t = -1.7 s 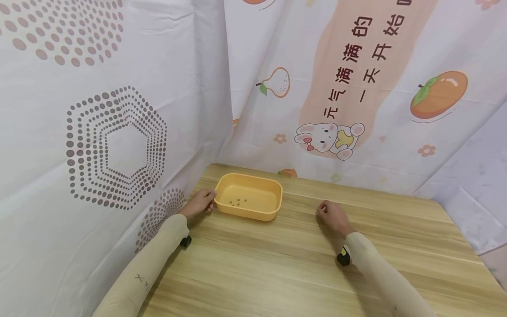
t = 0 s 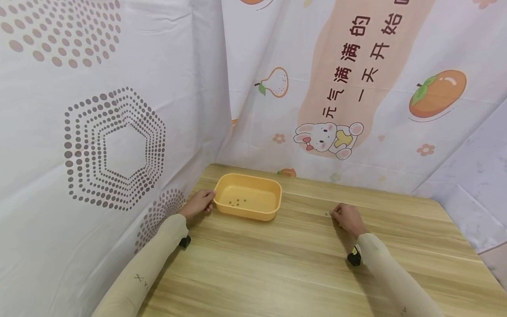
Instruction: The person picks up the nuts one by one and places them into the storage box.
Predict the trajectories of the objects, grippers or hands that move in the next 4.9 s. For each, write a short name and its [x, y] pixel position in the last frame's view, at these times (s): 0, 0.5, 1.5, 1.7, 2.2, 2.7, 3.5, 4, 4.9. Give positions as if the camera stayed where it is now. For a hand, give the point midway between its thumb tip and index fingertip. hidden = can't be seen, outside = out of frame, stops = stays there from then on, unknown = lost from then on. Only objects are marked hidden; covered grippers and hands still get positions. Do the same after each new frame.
small metal nut: hidden hidden [332, 218] [332, 218] [331, 215] hidden hidden hidden [310, 212]
right hand: [333, 216] [335, 218] [335, 220] [335, 219] [332, 216] [330, 215] [323, 214] [320, 213] [311, 213]

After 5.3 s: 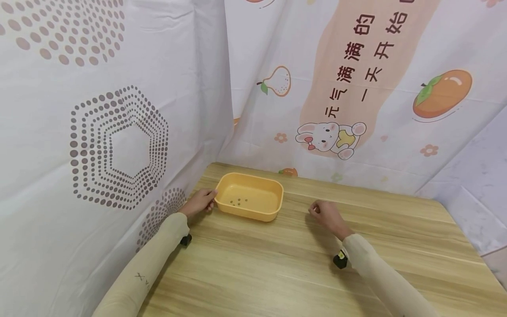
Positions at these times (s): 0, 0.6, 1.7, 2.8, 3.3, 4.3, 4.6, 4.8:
small metal nut: [310, 211] [304, 210] [293, 209] [283, 207] [279, 206] [241, 201] stops
right hand: [310, 212] [304, 212] [292, 211] [282, 209] [279, 208] [281, 208] [287, 209] [292, 210]

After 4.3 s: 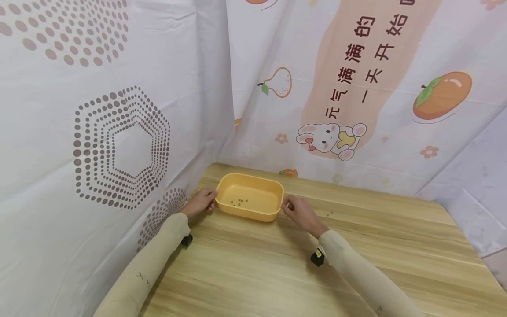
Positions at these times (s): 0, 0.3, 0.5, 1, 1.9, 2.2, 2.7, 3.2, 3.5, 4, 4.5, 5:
right hand: [281, 209] [287, 210] [292, 210] [305, 211] [327, 215] [330, 217] stops

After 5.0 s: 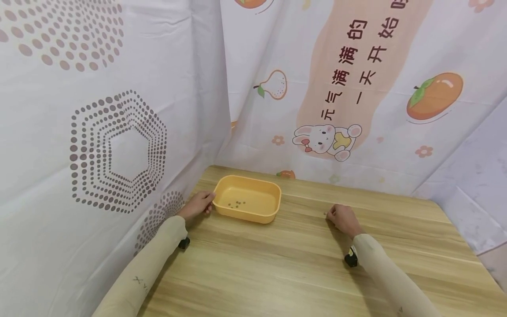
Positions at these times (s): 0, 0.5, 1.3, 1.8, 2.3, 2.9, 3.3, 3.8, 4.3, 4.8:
small metal nut: [327, 216] hidden hidden hidden [312, 211] [307, 209] [303, 209] [296, 209] [290, 207] [283, 207]
right hand: [330, 218] [329, 215] [323, 213] [318, 211] [313, 211] [308, 209] [303, 209] [296, 208] [289, 208] [283, 207]

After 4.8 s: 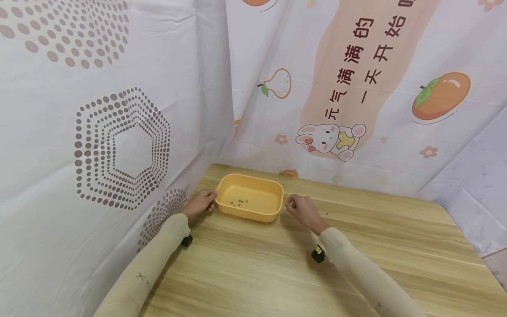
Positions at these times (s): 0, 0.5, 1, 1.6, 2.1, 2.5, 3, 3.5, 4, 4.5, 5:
small metal nut: [286, 206] [281, 205] [279, 204] [252, 210] hidden hidden hidden hidden hidden hidden hidden
right hand: [285, 206] [281, 206] [278, 205] [278, 205] [287, 207] [299, 208] [319, 211] [335, 216] [333, 218] [326, 216] [326, 216]

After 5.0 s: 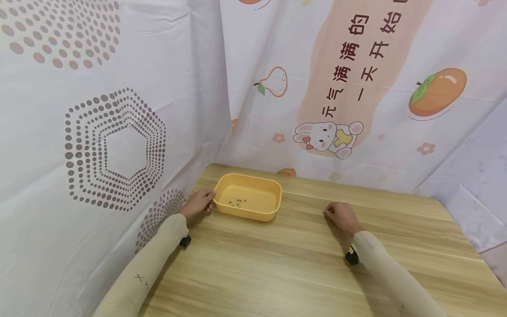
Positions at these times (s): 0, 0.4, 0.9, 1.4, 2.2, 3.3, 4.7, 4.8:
small metal nut: [325, 212] [325, 214] [327, 214] [330, 211] [325, 210] [315, 209] [299, 205] [297, 205]
right hand: [325, 214] [328, 215] [330, 216] [333, 212] [327, 212] [316, 209] [299, 206] [297, 205]

